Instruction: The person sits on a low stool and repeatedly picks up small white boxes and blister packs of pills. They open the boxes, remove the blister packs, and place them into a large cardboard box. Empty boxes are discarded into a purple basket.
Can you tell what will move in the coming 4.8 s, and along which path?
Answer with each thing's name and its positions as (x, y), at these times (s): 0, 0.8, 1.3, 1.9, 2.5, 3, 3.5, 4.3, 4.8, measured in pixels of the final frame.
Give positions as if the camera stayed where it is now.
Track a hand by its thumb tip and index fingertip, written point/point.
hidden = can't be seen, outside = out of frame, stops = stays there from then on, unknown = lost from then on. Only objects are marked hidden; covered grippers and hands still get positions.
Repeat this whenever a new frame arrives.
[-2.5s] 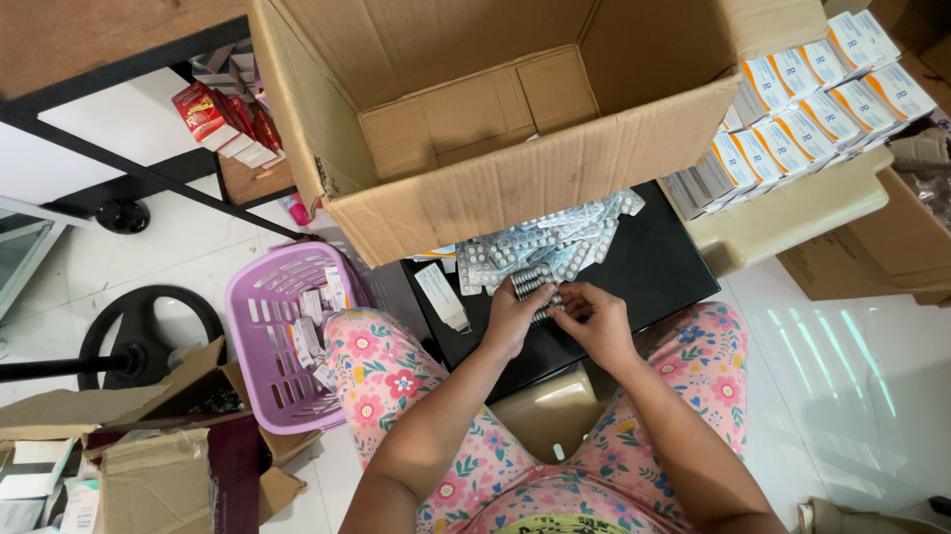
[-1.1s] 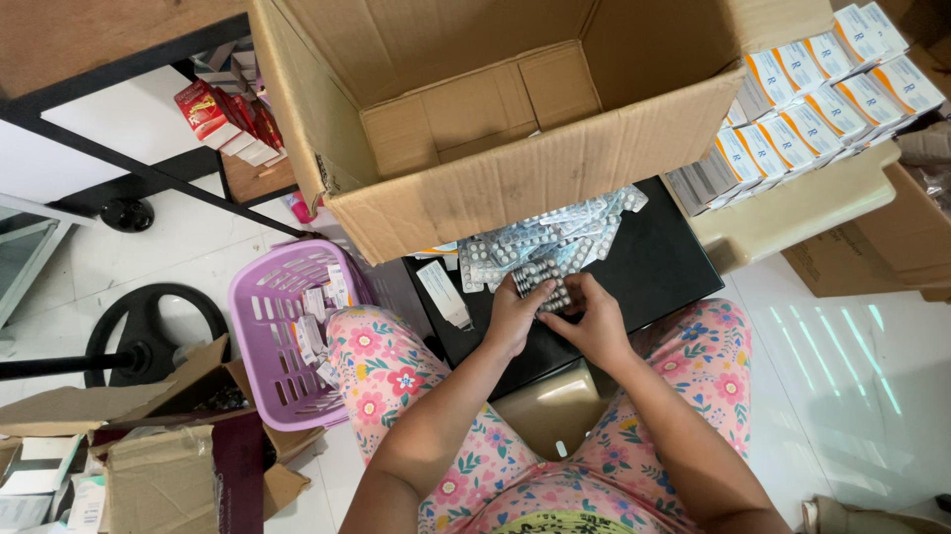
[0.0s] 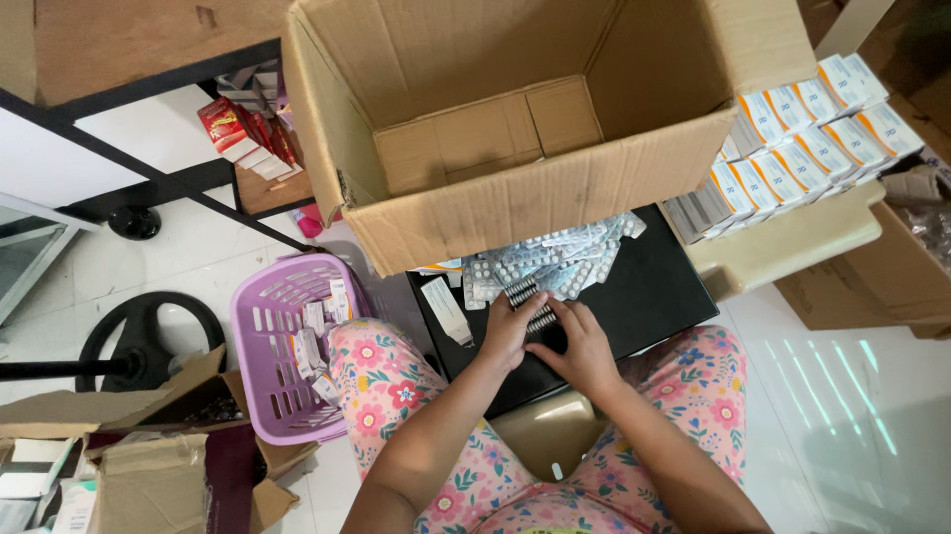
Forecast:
stack of silver blister packs: (530, 306) (673, 260) (782, 295) (541, 320) (520, 327) (518, 334) (527, 332) stops
small white and orange medicine box: (446, 310) (446, 310) (453, 322) (479, 316) (483, 313) (474, 320) (485, 318) (497, 330) (505, 332)
left hand: (541, 295)/(538, 285) (479, 345)/(468, 302) (467, 333)/(465, 311) (482, 314)/(478, 303) (495, 317)/(494, 315) (498, 319)/(494, 317) (507, 319)/(505, 315) (512, 356)/(510, 319) (516, 354)/(520, 313)
right hand: (532, 346)/(552, 298) (692, 274)/(677, 277) (802, 324)/(755, 301) (558, 326)/(541, 319) (536, 335)/(524, 329) (528, 342)/(524, 322) (523, 342)/(528, 323) (530, 338)/(537, 315) (529, 342)/(536, 323)

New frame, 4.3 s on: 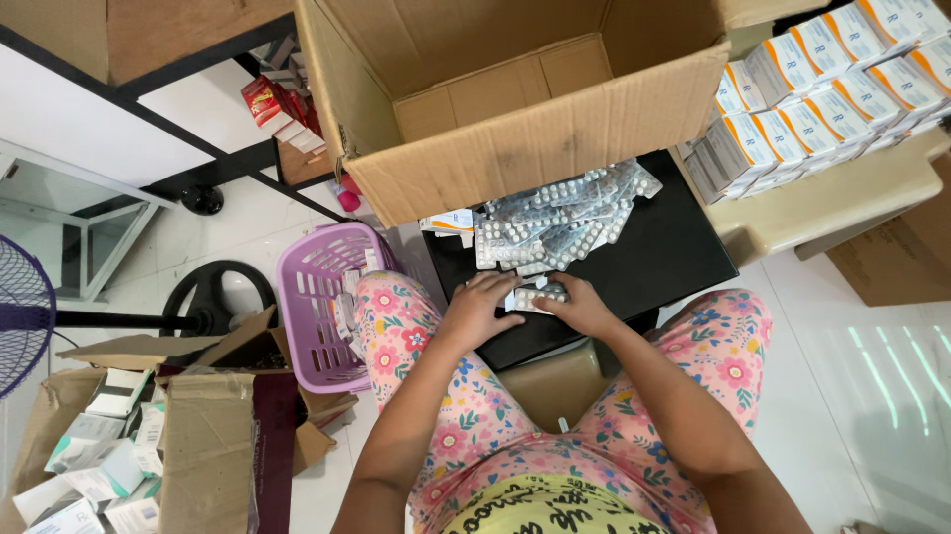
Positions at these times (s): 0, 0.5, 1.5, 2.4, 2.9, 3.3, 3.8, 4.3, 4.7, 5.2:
stack of silver blister packs: (538, 298) (543, 298) (518, 279) hidden hidden hidden hidden hidden hidden hidden
small white and orange medicine box: (508, 295) (517, 298) (516, 276) (527, 315) (524, 324) (549, 315) (688, 223) (756, 122) (739, 90) (746, 86)
left hand: (516, 316)/(516, 281) (520, 314)/(525, 274) (527, 301)/(517, 272) (537, 312)/(526, 288) (536, 312)/(516, 286) (553, 298)/(537, 272) (675, 260)/(681, 199) (758, 154)/(791, 117) (754, 108)/(767, 75) (758, 110)/(769, 67)
right hand: (538, 303)/(549, 283) (536, 306)/(546, 290) (534, 341)/(549, 300) (545, 292)/(543, 278) (539, 303)/(540, 297) (562, 295)/(559, 282) (699, 222)/(707, 210) (756, 222)/(780, 214) (743, 220)/(763, 211) (729, 221)/(746, 210)

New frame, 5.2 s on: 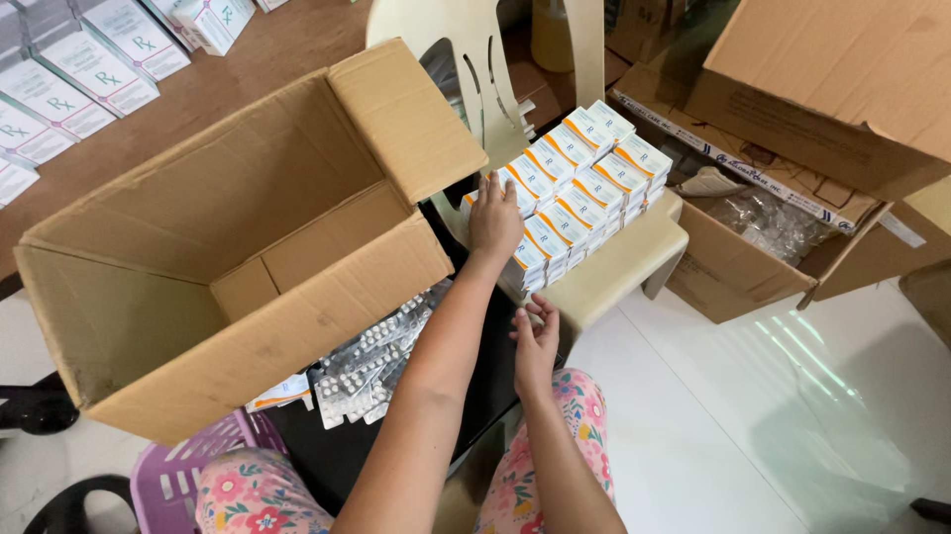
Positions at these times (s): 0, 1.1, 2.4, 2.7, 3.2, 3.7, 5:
white and orange medicine box with open flaps: (279, 393) (272, 405) (300, 413) (297, 414) (302, 392) (282, 400) (282, 400)
left hand: (519, 208)/(510, 175) (268, 428)/(246, 409) (278, 404)/(262, 386) (268, 394)/(236, 392) (287, 390)/(243, 382) (218, 397)/(191, 400) (272, 461)/(268, 462)
right hand: (521, 312)/(534, 296) (472, 344)/(481, 324) (457, 362)/(460, 342) (458, 361)/(460, 343) (439, 376)/(438, 366) (352, 412)/(347, 406) (96, 496)/(90, 479)

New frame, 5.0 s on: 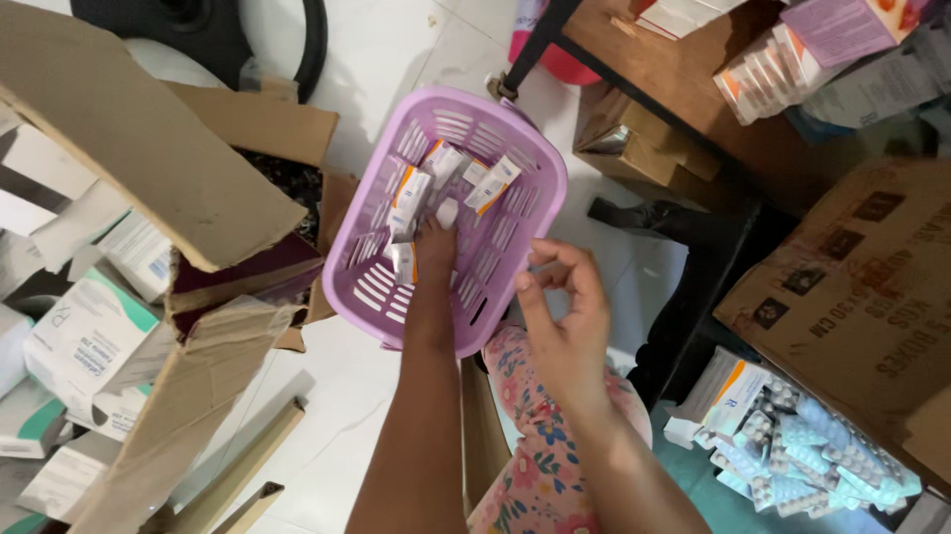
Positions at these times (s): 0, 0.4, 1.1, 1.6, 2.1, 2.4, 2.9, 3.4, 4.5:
small white and orange medicine box: (444, 215) (472, 282) outside outside outside outside outside (689, 527) (677, 513)
left hand: (457, 229)/(448, 218) (474, 313)/(476, 304) outside outside/(745, 522) outside outside/(736, 504) outside outside outside/(708, 526)
right hand: (523, 275)/(538, 246) (583, 274)/(593, 264) outside outside outside outside outside/(742, 528) (677, 500)/(673, 473) (675, 500)/(674, 493)

